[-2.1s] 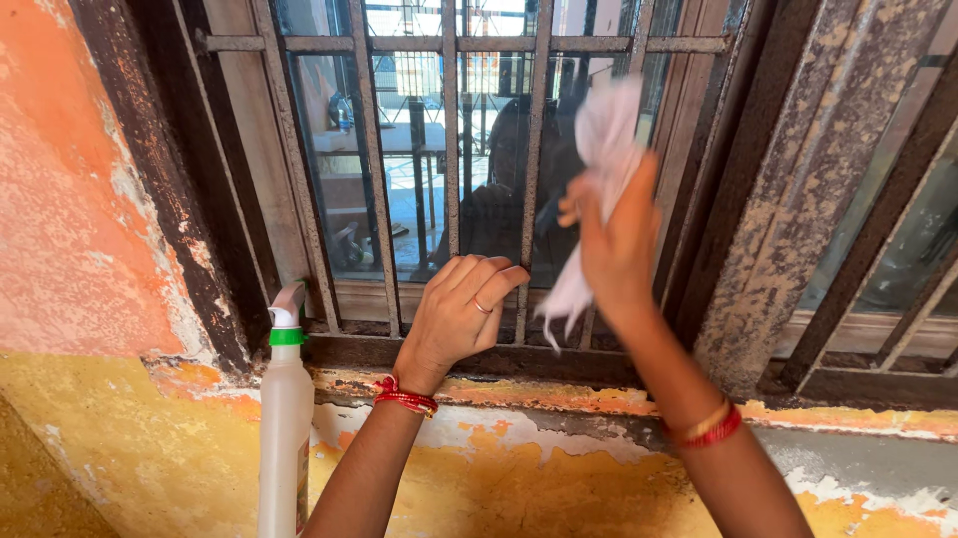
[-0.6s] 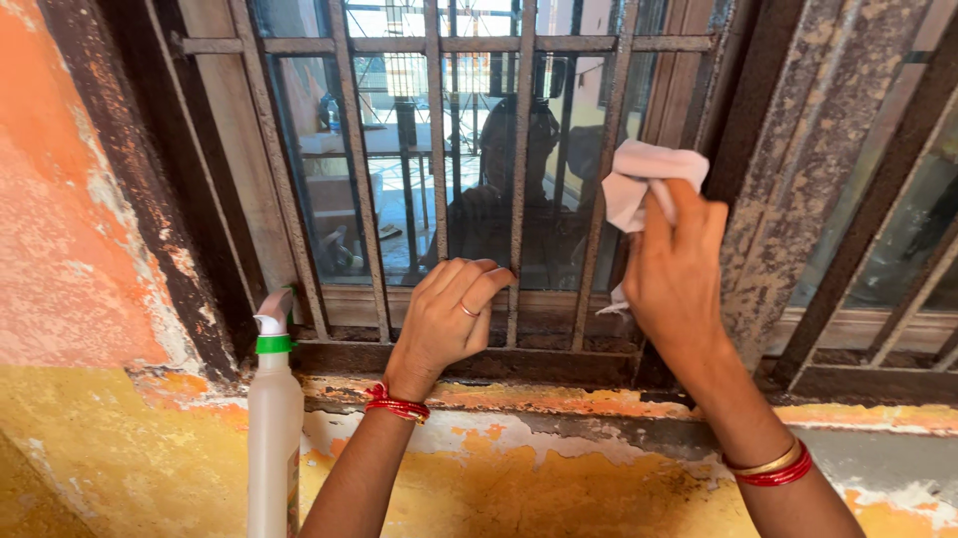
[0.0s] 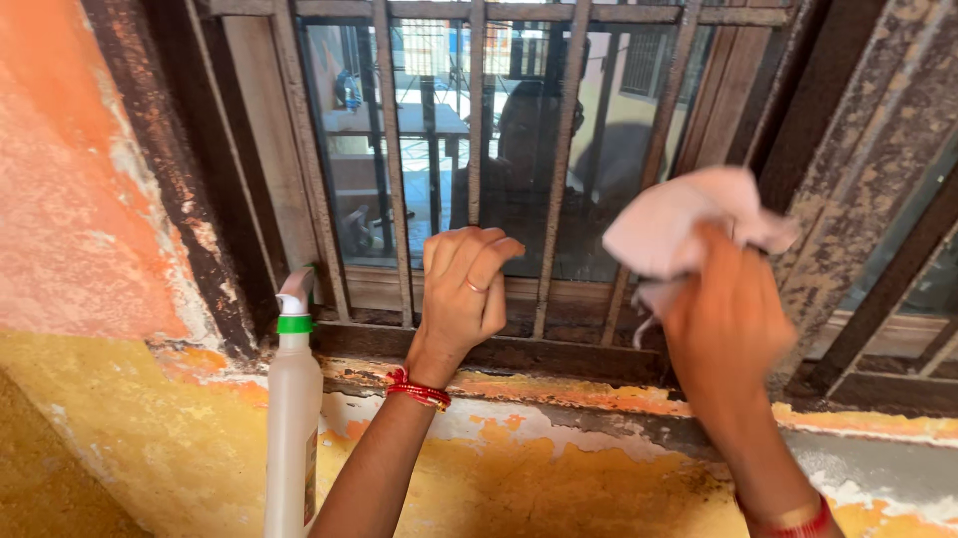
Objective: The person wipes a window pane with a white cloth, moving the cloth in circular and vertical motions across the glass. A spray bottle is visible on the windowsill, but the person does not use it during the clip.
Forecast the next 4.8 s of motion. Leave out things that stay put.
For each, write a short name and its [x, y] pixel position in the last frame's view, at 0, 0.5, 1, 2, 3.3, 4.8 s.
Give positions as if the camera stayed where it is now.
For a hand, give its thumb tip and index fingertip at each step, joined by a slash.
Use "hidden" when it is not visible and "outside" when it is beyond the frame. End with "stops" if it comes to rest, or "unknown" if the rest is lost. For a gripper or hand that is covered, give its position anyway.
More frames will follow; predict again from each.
white cloth: [686, 218] [558, 300] [541, 341] [500, 318] [478, 100] [500, 306]
left hand: [495, 264]/[515, 249] [492, 264]/[510, 251] [488, 264]/[511, 254] [462, 245]/[469, 239] [435, 246]/[427, 228] [478, 285]/[479, 270]
right hand: [720, 265]/[709, 224] [569, 342]/[549, 324] [552, 359]/[544, 341] [526, 352]/[498, 325] [448, 160]/[436, 141] [519, 233]/[501, 223]

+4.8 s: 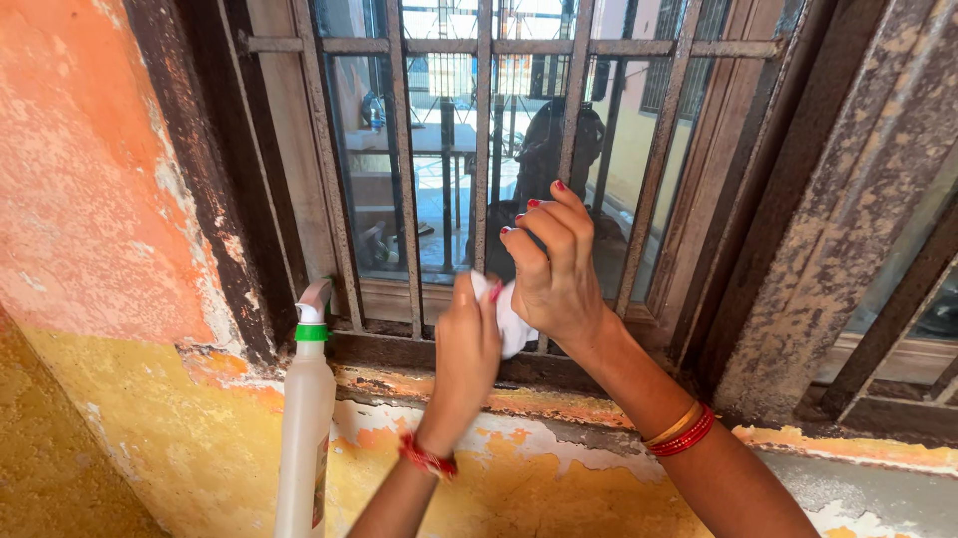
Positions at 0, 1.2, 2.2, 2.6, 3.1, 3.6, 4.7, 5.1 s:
white cloth: [506, 314] [462, 293] [354, 133] [362, 291] [364, 120] [440, 282] [460, 166] [468, 162]
left hand: [485, 293]/[487, 279] [442, 274]/[403, 223] [344, 165]/[317, 113] [362, 306]/[333, 253] [373, 149]/[349, 101] [420, 319]/[407, 262] [452, 239]/[450, 208] [449, 250]/[451, 225]
right hand: [523, 244]/[505, 234] [519, 243]/[505, 226] [525, 244]/[503, 228] [526, 245]/[503, 228] [531, 244]/[507, 225] [532, 246]/[506, 228] [473, 212]/[498, 133] [469, 180]/[476, 133]

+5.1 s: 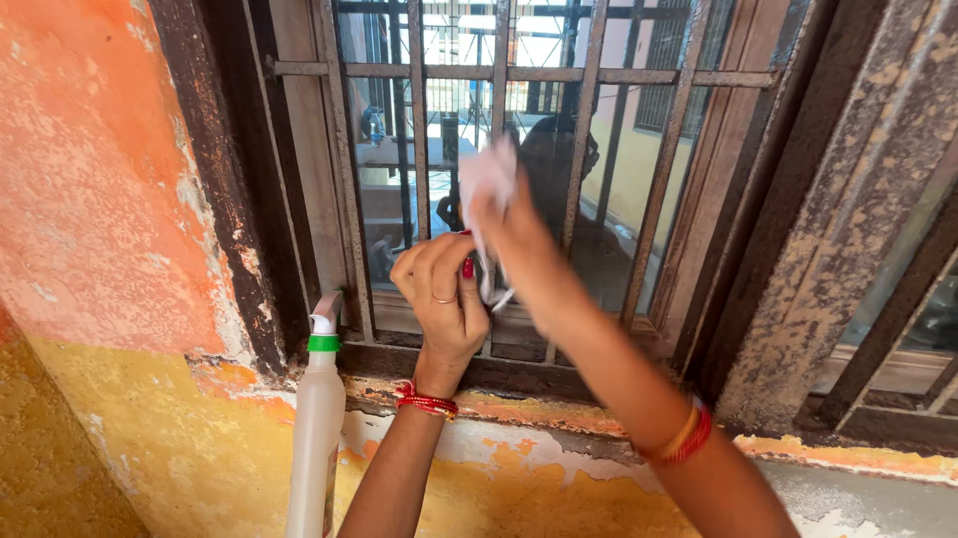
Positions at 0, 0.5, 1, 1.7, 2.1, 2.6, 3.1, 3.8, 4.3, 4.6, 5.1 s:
white cloth: [486, 179] [481, 272] [483, 178] [526, 265] [568, 185] [550, 297] [570, 117] [501, 351] [612, 180] [625, 350] [576, 376]
left hand: [467, 262]/[469, 239] [451, 268]/[452, 251] [454, 266]/[460, 250] [474, 269]/[486, 239] [483, 265]/[496, 240] [476, 271]/[494, 248] [473, 267]/[491, 246] [468, 273]/[488, 254] [506, 288]/[529, 263] [507, 286]/[532, 267] [513, 290]/[534, 276]
right hand: [488, 196]/[494, 153] [477, 282]/[489, 263] [486, 169]/[492, 147] [562, 273]/[542, 241] [561, 191]/[569, 147] [548, 304]/[547, 280] [565, 136]/[572, 114] [521, 373]/[510, 334] [640, 174]/[618, 115] [596, 359]/[572, 317] [596, 383]/[576, 348]

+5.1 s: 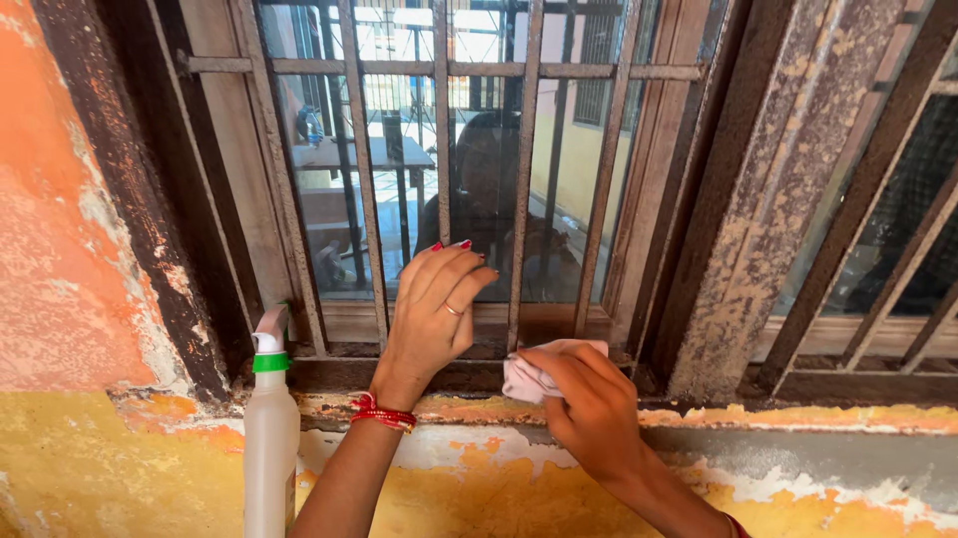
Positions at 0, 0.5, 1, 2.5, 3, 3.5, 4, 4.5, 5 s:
white cloth: [536, 371] [520, 378] [490, 339] [467, 335] [467, 317] [431, 362] [430, 361] [436, 366] [451, 358]
left hand: [466, 290]/[487, 274] [482, 320]/[496, 320] [450, 303]/[468, 292] [451, 357]/[486, 327] [444, 336]/[478, 303] [435, 379]/[457, 348] [398, 411]/[433, 340] [414, 396]/[430, 343] [468, 398]/[496, 337]
right hand: [555, 375]/[533, 343] [553, 385]/[533, 354] [481, 370]/[465, 334] [523, 305]/[490, 293] [526, 305]/[502, 292] stops

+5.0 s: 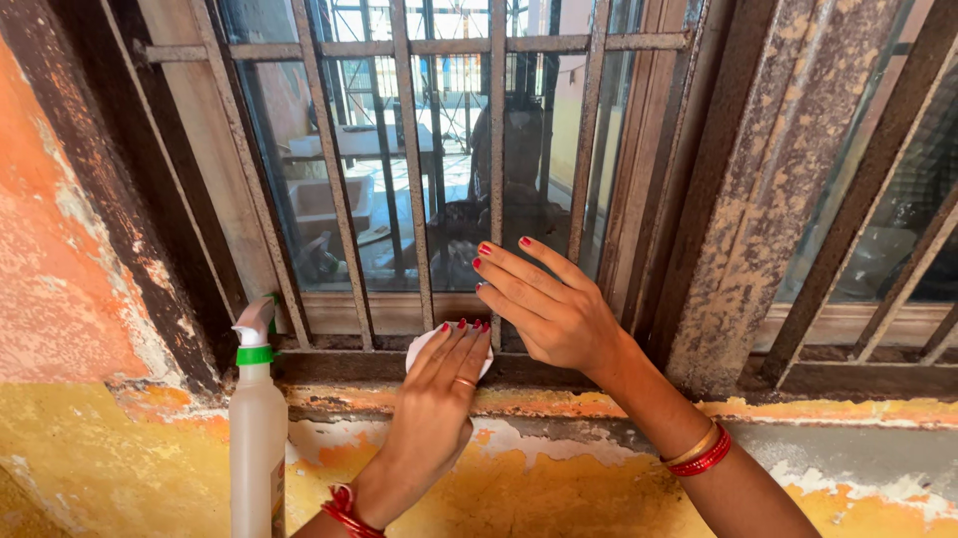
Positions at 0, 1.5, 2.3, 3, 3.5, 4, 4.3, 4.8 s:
white cloth: [434, 353] [577, 251] [565, 242] [551, 318] [539, 294] [522, 107] [484, 234] [482, 187]
left hand: [453, 394]/[480, 332] [517, 258]/[537, 220] [512, 257]/[528, 228] [512, 254]/[511, 234] [496, 262]/[497, 236] [462, 267]/[460, 247] [430, 270]/[419, 249] [383, 252]/[360, 212]
right hand: [507, 297]/[487, 288] [568, 235]/[546, 243] [573, 244]/[565, 194] [561, 304]/[533, 289] [549, 306]/[526, 271] [530, 149]/[501, 110] [460, 288]/[447, 272] [509, 215]/[454, 196]

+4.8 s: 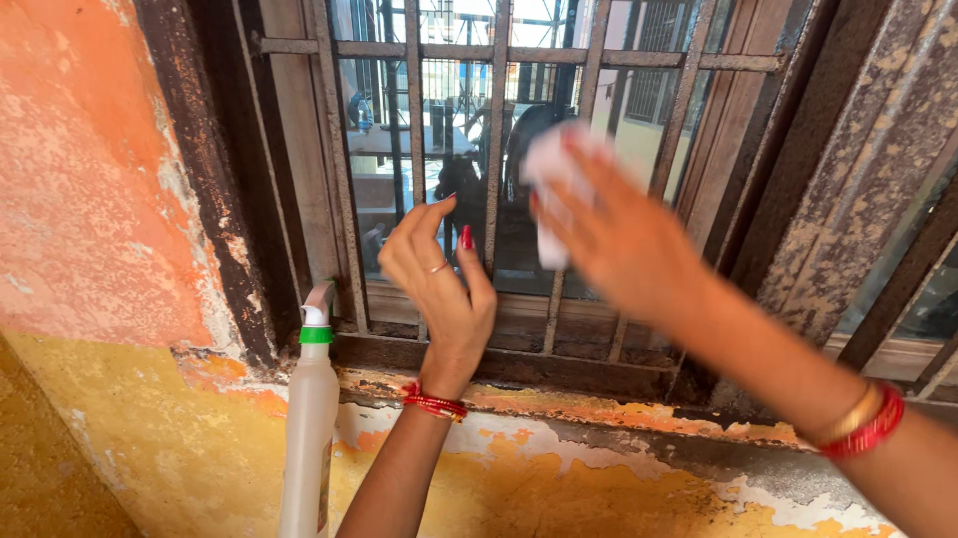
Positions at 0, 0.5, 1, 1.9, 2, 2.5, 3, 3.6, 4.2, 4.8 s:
white cloth: [560, 187] [478, 108] [480, 165] [394, 166] [393, 165] [414, 143] [410, 164] [436, 334] [336, 136] [365, 332]
left hand: [458, 242]/[444, 202] [424, 255]/[415, 220] [425, 258]/[413, 221] [412, 266]/[383, 227] [428, 253]/[395, 205] [429, 163]/[398, 115] [426, 181]/[422, 159] [404, 361]/[419, 303] [352, 188]/[314, 120] [390, 345]/[405, 293]
right hand: [582, 216]/[533, 194] [508, 150]/[454, 121] [482, 204]/[478, 198] [427, 173]/[358, 130] [435, 203]/[372, 140] [471, 182]/[417, 127] [461, 178]/[418, 139] [434, 196]/[397, 175] stops

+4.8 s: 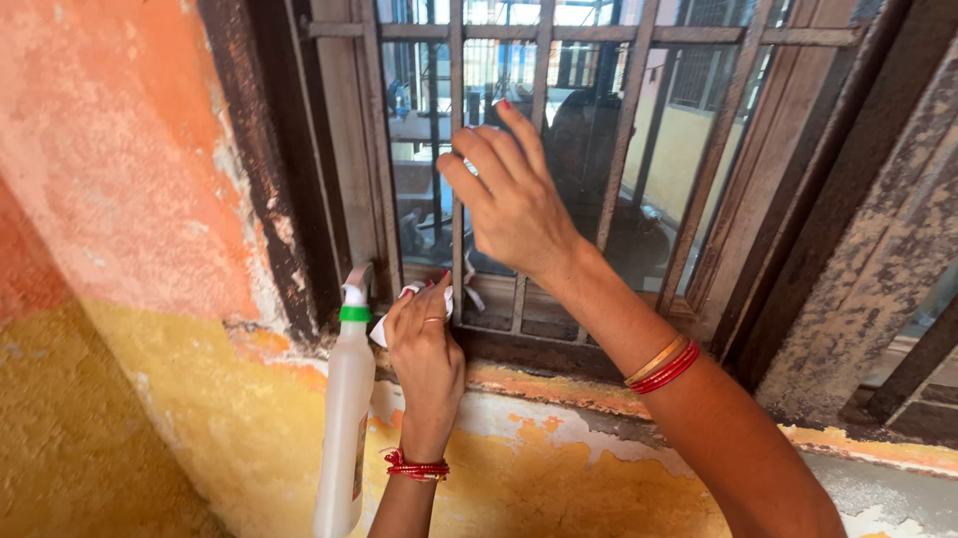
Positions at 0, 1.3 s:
white cloth: [407, 311] [531, 64]
left hand: [431, 325]/[446, 274] [481, 212]/[497, 158]
right hand: [473, 179]/[446, 162] [550, 105]/[542, 19]

